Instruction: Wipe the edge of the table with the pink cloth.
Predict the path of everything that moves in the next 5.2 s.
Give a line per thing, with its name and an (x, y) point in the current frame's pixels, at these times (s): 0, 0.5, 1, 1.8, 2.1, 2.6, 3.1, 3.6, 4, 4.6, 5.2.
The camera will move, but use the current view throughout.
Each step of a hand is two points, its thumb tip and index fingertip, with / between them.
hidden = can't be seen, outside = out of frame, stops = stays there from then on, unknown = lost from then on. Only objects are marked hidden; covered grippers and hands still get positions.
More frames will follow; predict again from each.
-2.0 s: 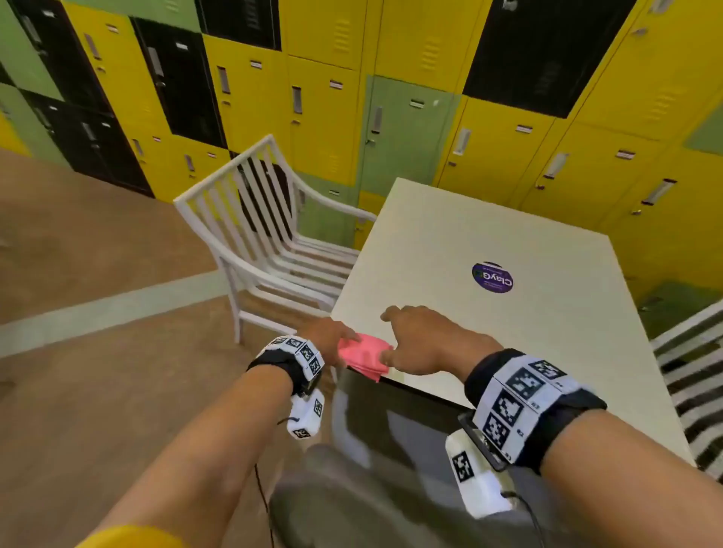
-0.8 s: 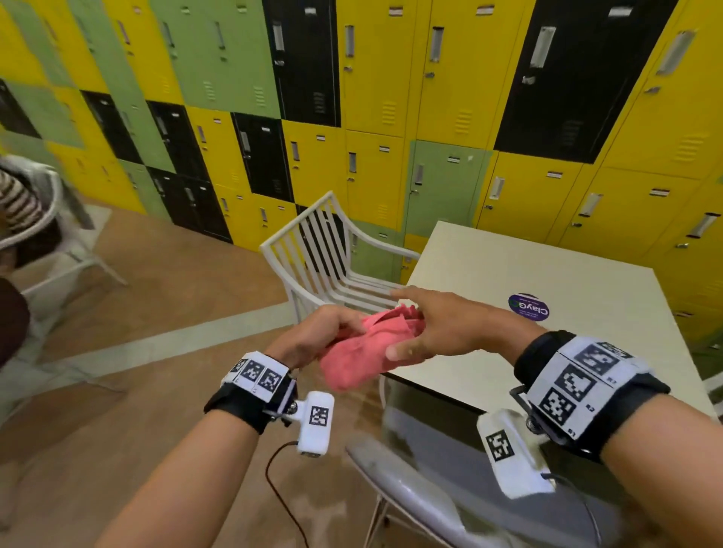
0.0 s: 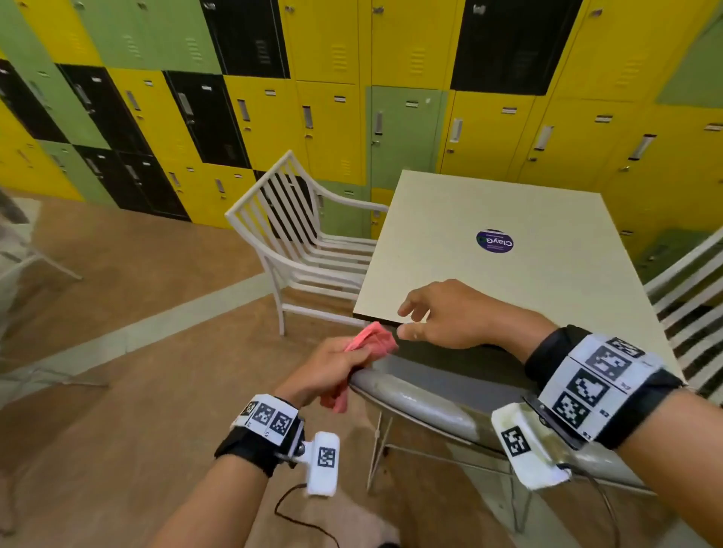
pink cloth: (364, 348) (412, 372) (548, 430) (460, 392) (557, 430) (410, 367) (477, 384) (489, 415) (341, 343) (515, 411) (515, 404)
left hand: (373, 347)/(383, 357) (422, 371)/(428, 373) (556, 436)/(561, 431) (475, 385)/(467, 390) (567, 429)/(587, 444) (417, 364)/(418, 383) (473, 368)/(479, 379) (500, 418)/(497, 431) (338, 336)/(352, 346) (519, 417)/(523, 425) (526, 405)/(506, 421)
right hand: (396, 330)/(399, 313) (449, 338)/(443, 327) (558, 376)/(536, 367) (582, 425)/(568, 392) (576, 401)/(568, 368) (545, 416)/(538, 380) (555, 389)/(551, 351) (549, 402)/(547, 363) (501, 397)/(498, 361) (550, 407)/(546, 369) (607, 437)/(608, 396)

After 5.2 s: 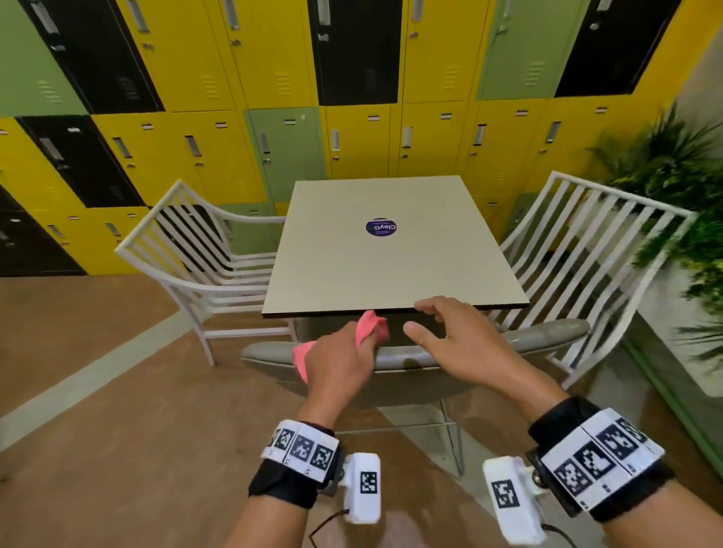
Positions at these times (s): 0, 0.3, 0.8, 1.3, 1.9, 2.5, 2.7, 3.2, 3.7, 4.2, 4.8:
pink cloth: (367, 330) (283, 302) (379, 336) (493, 310) (560, 318) (516, 303) (565, 317) (611, 316) (541, 322) (481, 368) (204, 360)
left hand: (372, 327)/(366, 347) (279, 294)/(283, 322) (385, 328)/(383, 361) (488, 292)/(498, 321) (564, 300)/(567, 343) (525, 294)/(524, 332) (574, 312)/(566, 335) (679, 317)/(670, 322) (590, 361)/(594, 343) (487, 396)/(497, 360) (209, 364)/(210, 356)
right hand: (406, 323)/(415, 301) (443, 314)/(452, 293) (481, 316)/(485, 295) (574, 304)/(565, 287) (620, 304)/(604, 290) (658, 299)/(643, 288) (661, 298)/(646, 287) (721, 289)/(708, 278) (666, 303)/(656, 287) (576, 301)/(572, 282) (432, 327)/(431, 305)

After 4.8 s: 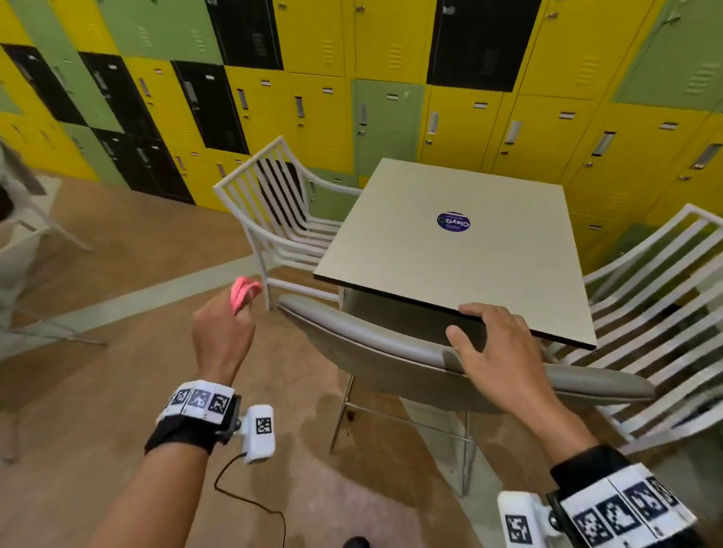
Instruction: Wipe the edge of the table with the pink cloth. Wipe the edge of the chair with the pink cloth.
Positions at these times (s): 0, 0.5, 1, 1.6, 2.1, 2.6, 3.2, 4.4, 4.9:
pink cloth: (242, 294) (425, 374) (318, 284) (556, 347) outside (614, 374) (283, 276) (292, 334) (259, 314)
left hand: (244, 298)/(248, 292) (412, 380)/(434, 362) (324, 278)/(320, 294) (570, 356)/(542, 363) outside (610, 365)/(575, 381) (288, 273)/(278, 291) (297, 337)/(301, 320) (254, 318)/(263, 299)
right hand: (454, 328)/(462, 306) (421, 301)/(427, 288) (443, 305)/(446, 293) (621, 342)/(613, 330) outside (679, 357)/(664, 345) (419, 343)/(420, 327) (320, 327)/(328, 303) (292, 320)/(317, 293)

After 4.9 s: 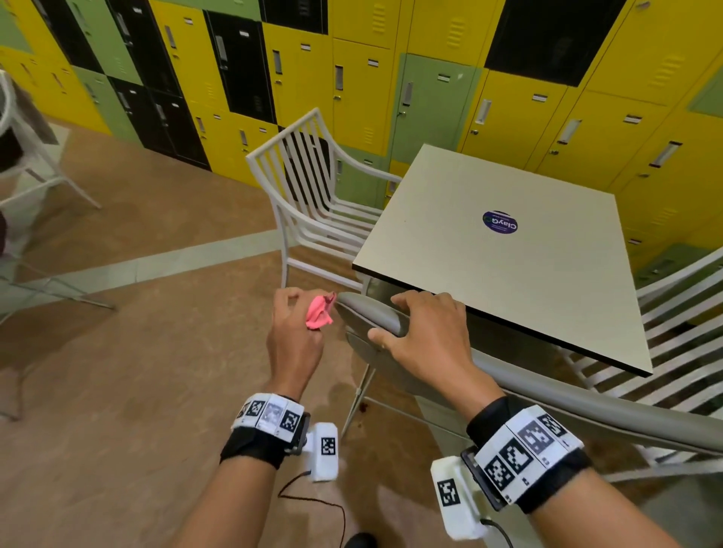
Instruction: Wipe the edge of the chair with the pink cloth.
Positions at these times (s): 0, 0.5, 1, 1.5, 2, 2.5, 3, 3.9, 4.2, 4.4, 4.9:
pink cloth: (320, 312) (324, 311) (346, 321) (349, 328) (423, 373) (538, 450) (466, 386) (615, 459) (623, 456) (543, 421) (633, 460)
left hand: (314, 317)/(325, 296) (311, 320)/(330, 304) (337, 343)/(350, 307) (346, 343)/(358, 313) (416, 398)/(429, 367) (537, 458)/(539, 424) (467, 419)/(469, 384) (620, 486)/(622, 446) (634, 489)/(625, 438) (540, 446)/(546, 411) (627, 459)/(632, 435)
right hand: (369, 328)/(393, 298) (369, 326)/(383, 303) (379, 335)/(401, 300) (440, 375)/(455, 316) (510, 397)/(523, 337) (557, 426)/(568, 358) (602, 440)/(614, 373) (656, 458)/(662, 388) (715, 477)/outside (706, 468)/(717, 404) outside

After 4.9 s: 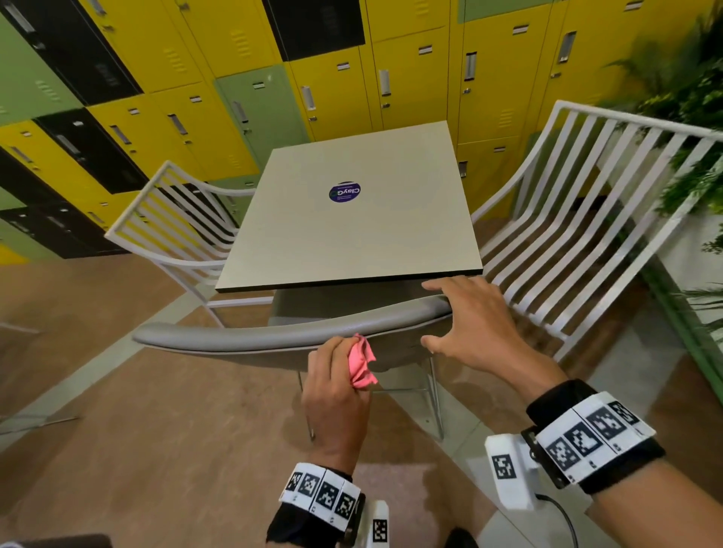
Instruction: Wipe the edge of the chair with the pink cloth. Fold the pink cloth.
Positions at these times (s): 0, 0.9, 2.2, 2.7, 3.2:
pink cloth: (361, 363) (497, 325) (227, 316) (174, 258) (212, 271)
left hand: (358, 364)/(355, 343) (487, 332)/(490, 322) (259, 295)/(256, 232) (155, 268)/(164, 254) (200, 273)/(202, 268)
right hand: (418, 338)/(428, 281) (491, 339)/(527, 264) (213, 302)/(213, 272) (186, 247)/(195, 247) (225, 268)/(224, 267)

